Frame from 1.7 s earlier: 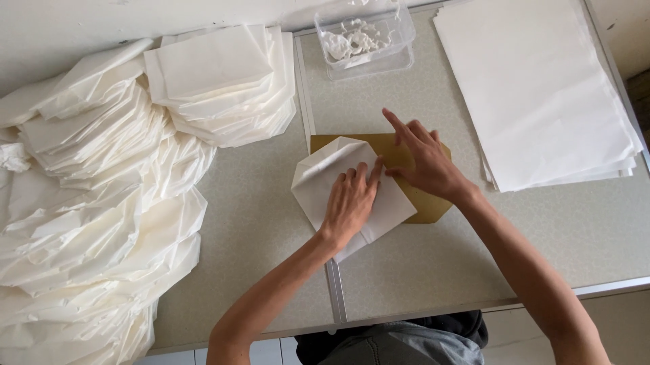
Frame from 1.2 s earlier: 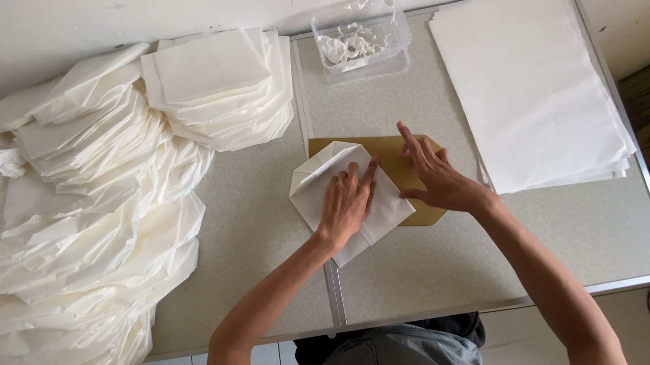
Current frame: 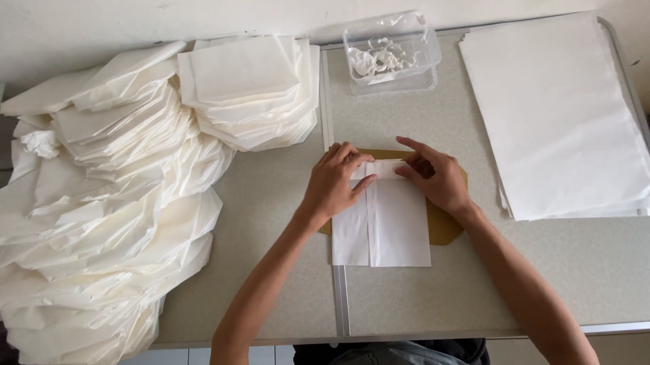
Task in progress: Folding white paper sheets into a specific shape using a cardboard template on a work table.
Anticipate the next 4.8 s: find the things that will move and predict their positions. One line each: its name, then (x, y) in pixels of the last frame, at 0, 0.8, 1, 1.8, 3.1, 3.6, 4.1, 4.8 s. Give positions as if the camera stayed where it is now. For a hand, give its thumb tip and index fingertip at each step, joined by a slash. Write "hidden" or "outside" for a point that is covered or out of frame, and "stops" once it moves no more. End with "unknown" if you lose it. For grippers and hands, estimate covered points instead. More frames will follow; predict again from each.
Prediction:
folded white paper bag: (381, 213) (397, 199) (397, 197) (419, 210) (417, 211) (418, 212) (395, 218) (392, 214)
left hand: (372, 177)/(372, 162) (361, 161)/(358, 152) (357, 161)/(354, 159) (373, 177)/(372, 177) (377, 182)/(368, 183) (376, 183)/(371, 178) (377, 185)/(372, 180) (377, 179)/(374, 178)
right hand: (403, 171)/(401, 139) (420, 154)/(419, 132) (421, 152)/(420, 131) (376, 174)/(367, 156) (390, 171)/(379, 140) (397, 180)/(397, 131) (391, 184)/(387, 146) (399, 176)/(395, 150)

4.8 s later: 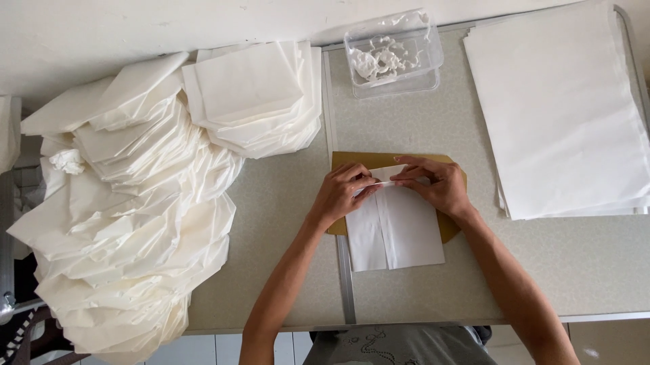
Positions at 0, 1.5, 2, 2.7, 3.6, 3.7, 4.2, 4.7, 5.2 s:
left hand: (379, 185)/(377, 184) (383, 187)/(381, 155) (379, 183)/(379, 179) stops
right hand: (399, 184)/(395, 160) (407, 176)/(407, 150) (408, 183)/(403, 155) (406, 180)/(401, 157) (407, 178)/(403, 156) (407, 178)/(403, 155) (401, 181)/(400, 154) (386, 184)/(386, 158) (389, 183)/(385, 157)

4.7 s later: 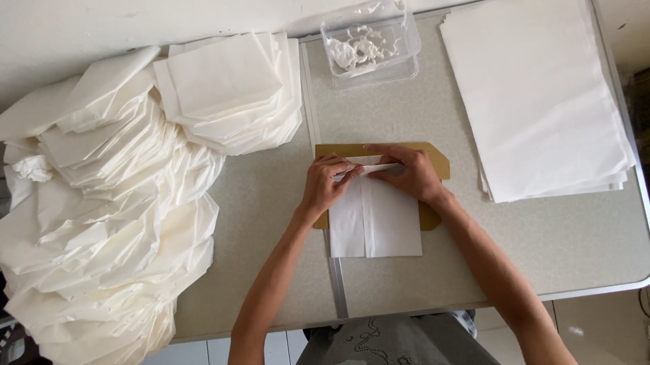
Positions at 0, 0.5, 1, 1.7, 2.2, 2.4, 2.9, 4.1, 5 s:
left hand: (362, 169)/(362, 170) (364, 173)/(363, 167) (362, 167)/(361, 167) (363, 169)/(361, 164) (361, 165)/(361, 162) (358, 162)/(359, 163) (363, 169)/(361, 163) (367, 173)/(361, 140) (354, 159)/(360, 146)
right hand: (370, 175)/(368, 148) (373, 174)/(367, 148) (371, 175)/(365, 149) (370, 173)/(366, 148) (371, 171)/(365, 146) (372, 170)/(366, 145) (374, 171)/(368, 148) (370, 171)/(364, 142) (380, 166)/(378, 139)

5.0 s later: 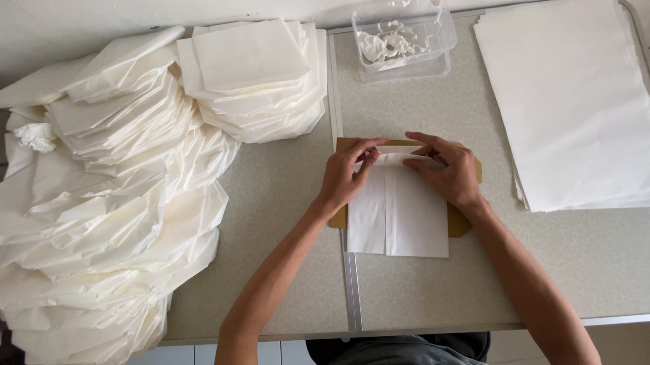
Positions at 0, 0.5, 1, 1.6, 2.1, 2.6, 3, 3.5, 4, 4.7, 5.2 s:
folded white paper bag: (397, 204) (398, 207) (395, 207) (401, 192) (405, 206) (403, 212) (402, 212) (398, 208) (406, 213) stops
left hand: (381, 152)/(387, 140) (390, 161)/(379, 132) (386, 160)/(383, 148) (367, 146)/(370, 149) (390, 164)/(386, 154) (393, 172)/(389, 151) (389, 165)/(384, 162) (378, 153)/(379, 156) (385, 161)/(386, 161) (393, 167)/(388, 165) (395, 170)/(386, 167)
right hand: (407, 162)/(409, 133) (402, 165)/(399, 141) (419, 162)/(423, 124) (430, 148)/(434, 120) (417, 156)/(416, 133) (411, 167)/(409, 140) (413, 158)/(415, 130) (418, 157)/(414, 137) (419, 156)/(416, 134) (401, 171)/(399, 140) (418, 158)/(415, 135)

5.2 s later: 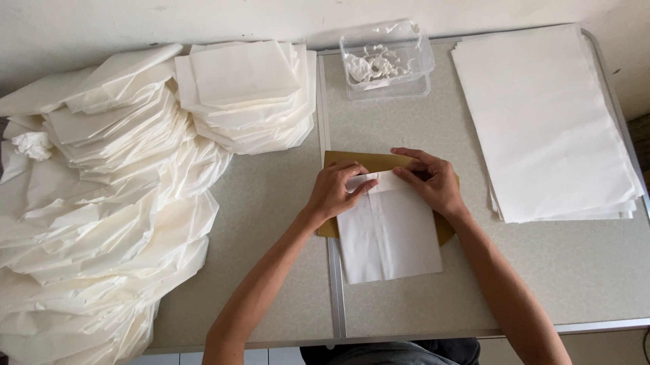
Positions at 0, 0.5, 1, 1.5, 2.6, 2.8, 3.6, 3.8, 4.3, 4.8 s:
folded white paper bag: (389, 226) (388, 226) (385, 217) (397, 186) (376, 176) stops
left hand: (376, 182)/(368, 180) (377, 190)/(374, 173) (366, 171)/(360, 183) (363, 209)/(381, 203) (355, 228)/(338, 197) (368, 230)/(339, 195) (376, 237)/(369, 203) (374, 231)/(373, 202) (370, 225)/(374, 201) (376, 223)/(377, 201)
right hand: (398, 171)/(395, 150) (384, 186)/(382, 152) (392, 174)/(390, 147) (442, 198)/(421, 208) (402, 229)/(397, 195) (392, 227)/(397, 188) (381, 226)/(378, 191) (383, 226)/(381, 192) (388, 228)/(387, 190) (383, 225)/(371, 206)

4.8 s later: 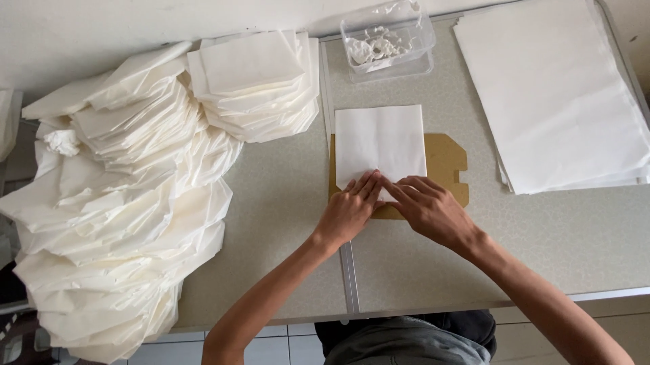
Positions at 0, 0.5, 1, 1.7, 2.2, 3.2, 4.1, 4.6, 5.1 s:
left hand: (383, 202)/(384, 181) (371, 197)/(382, 184) (379, 205)/(380, 184) (382, 203)/(381, 189) (386, 206)/(380, 191) (364, 202)/(357, 186) (366, 202)/(357, 182) (364, 206)/(374, 200) (370, 205)/(371, 200)
right hand: (389, 201)/(376, 182) (398, 198)/(383, 187) (414, 194)/(388, 173) (399, 199)/(386, 170) (424, 185)/(430, 143) (388, 189)/(375, 154) (373, 193)/(368, 148) (396, 200)/(389, 161) (389, 190)/(386, 151)

